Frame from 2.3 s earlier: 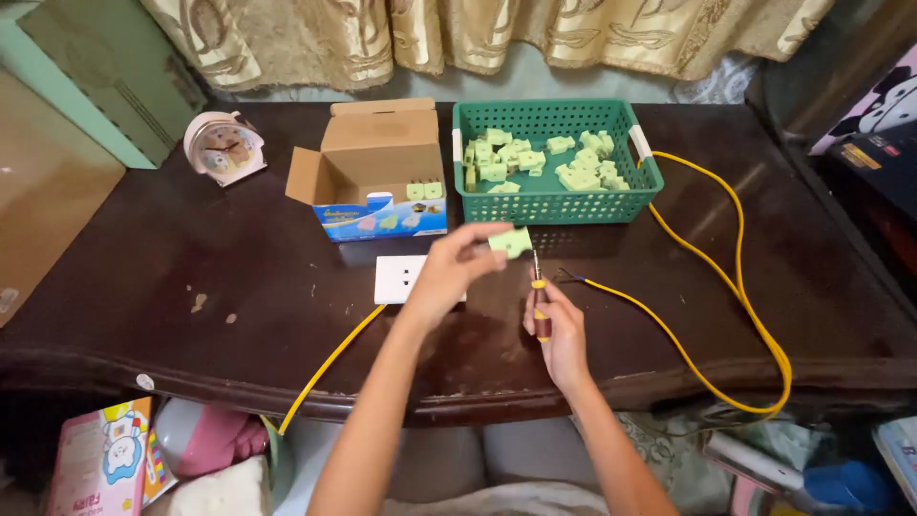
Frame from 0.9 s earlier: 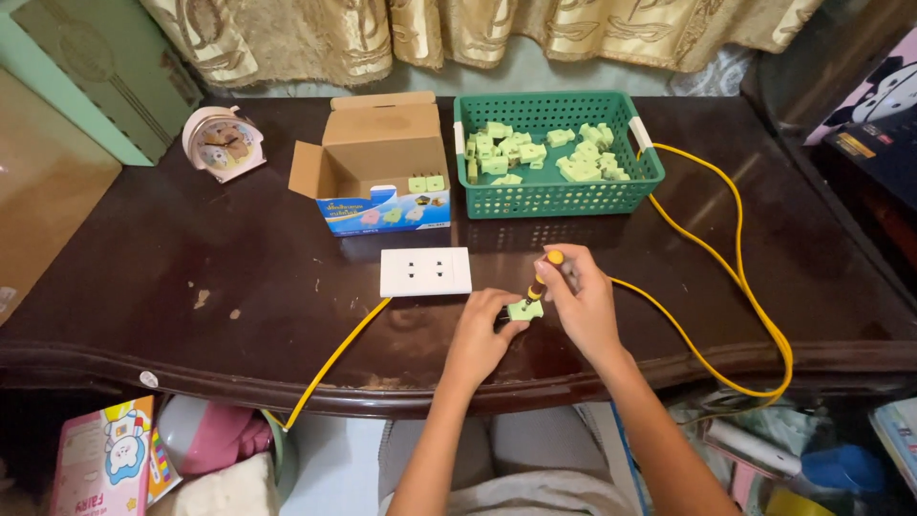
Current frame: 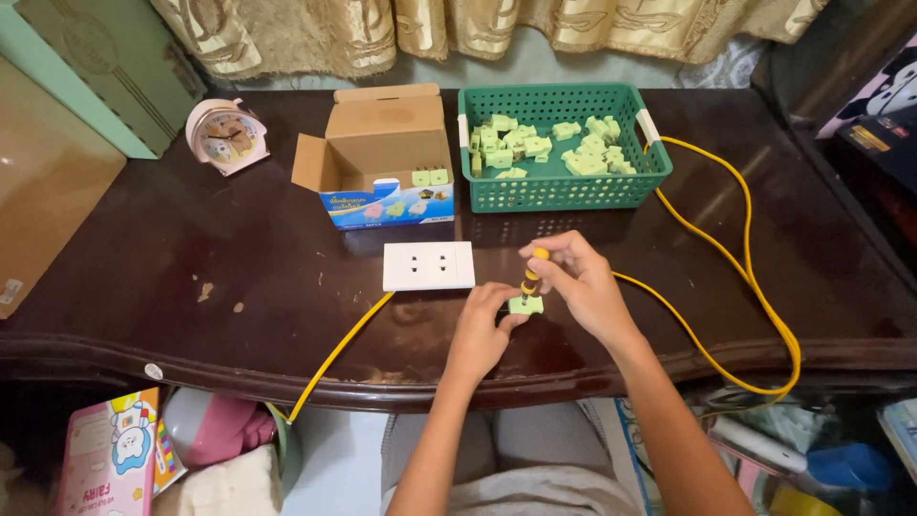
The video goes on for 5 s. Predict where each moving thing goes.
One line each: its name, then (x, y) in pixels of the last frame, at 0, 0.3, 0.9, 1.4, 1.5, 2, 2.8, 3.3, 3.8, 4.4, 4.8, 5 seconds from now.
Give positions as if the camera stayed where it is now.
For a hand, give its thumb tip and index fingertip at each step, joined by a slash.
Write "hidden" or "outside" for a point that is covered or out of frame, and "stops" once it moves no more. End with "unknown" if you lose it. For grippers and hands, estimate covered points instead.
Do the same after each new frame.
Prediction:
right hand: (533, 263)/(535, 250) (543, 260)/(526, 246) (535, 262)/(537, 248) (540, 260)/(527, 234) (530, 266)/(539, 248) (541, 256)/(536, 241) (535, 265)/(536, 254) (533, 260)/(548, 252) (530, 265)/(548, 248) (537, 261)/(545, 245) (552, 252)/(536, 236) (539, 261)/(546, 248)

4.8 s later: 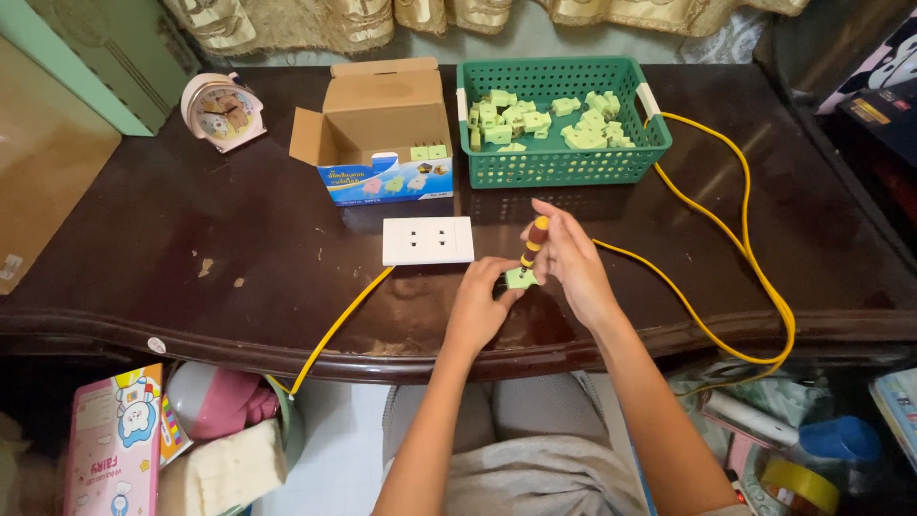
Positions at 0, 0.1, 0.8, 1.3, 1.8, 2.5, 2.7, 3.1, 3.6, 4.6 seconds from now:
yellow and maroon screwdriver: (534, 242) (537, 247) (538, 247) (534, 251) (553, 234) (556, 244) (555, 236) (554, 240) stops
left hand: (523, 293)/(520, 267) (521, 291)/(519, 265) (520, 292)/(511, 254) (521, 292)/(512, 255) (519, 290)/(508, 248) (516, 312)/(504, 263) (515, 304)/(505, 260) (517, 293)/(514, 291) (517, 286)/(516, 274) (520, 270)/(507, 253)
right hand: (551, 222)/(535, 207) (538, 231)/(545, 219) (540, 231)/(547, 221) (531, 240)/(542, 228) (566, 215)/(561, 204) (576, 227)/(571, 222) (579, 229)/(574, 223) (578, 234)/(574, 229) (579, 237)/(576, 231) (587, 242)/(586, 238)

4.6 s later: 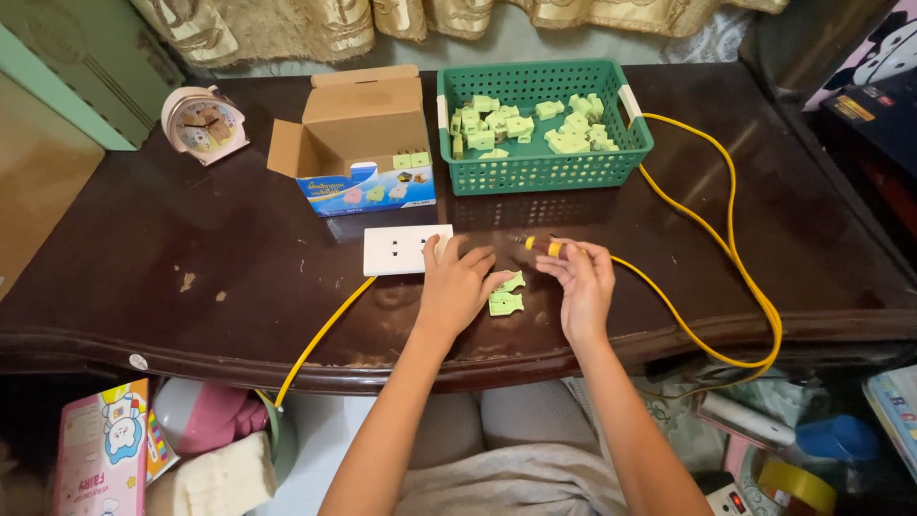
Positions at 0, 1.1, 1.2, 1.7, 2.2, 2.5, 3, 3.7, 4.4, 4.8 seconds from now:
yellow and maroon screwdriver: (546, 248) (541, 252) (536, 253) (522, 263) (524, 268) (520, 264) stops
left hand: (507, 276)/(494, 259) (478, 259)/(478, 262) (476, 256)/(478, 261) (481, 255)/(479, 242) (482, 260)/(479, 248) (480, 266)/(478, 253) (477, 273)/(474, 259) stops
right hand: (573, 246)/(572, 243) (550, 251)/(536, 251) (541, 254)/(530, 250) (512, 268)/(511, 252) (509, 273)/(517, 254) (509, 269)/(509, 262) (504, 275)/(512, 266) (506, 274)/(509, 255) (500, 280)/(513, 262) (505, 274)/(509, 261)

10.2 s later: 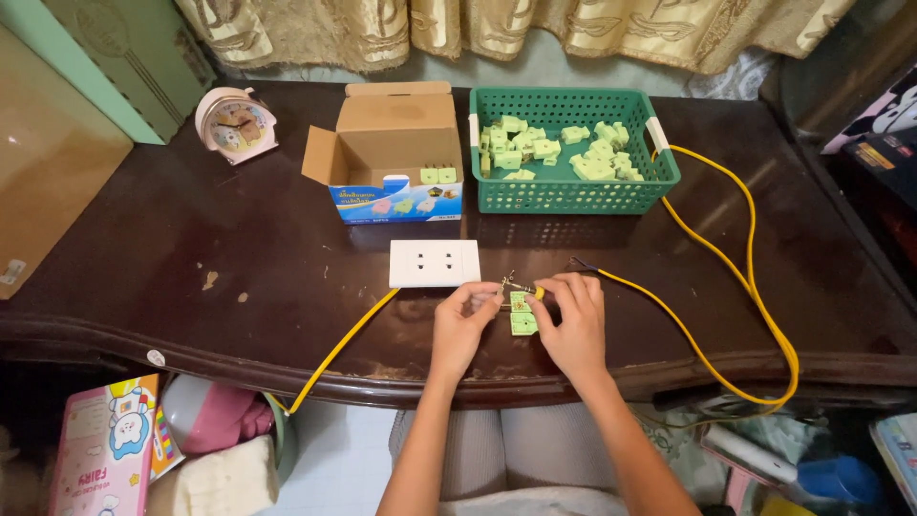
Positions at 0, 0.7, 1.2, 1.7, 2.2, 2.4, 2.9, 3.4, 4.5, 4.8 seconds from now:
brass plug prong: (509, 307) (509, 307) (509, 307) (509, 307) (509, 307) (509, 307) (509, 307) (512, 305) (498, 288) (498, 286)
left hand: (499, 298)/(498, 287) (500, 300)/(499, 289) (500, 300)/(499, 289) (501, 299)/(500, 288) (500, 299)/(498, 288) (500, 299)/(498, 288) (487, 297)/(489, 292) (505, 306)/(499, 308) (495, 295)/(494, 282) (495, 296)/(493, 282)

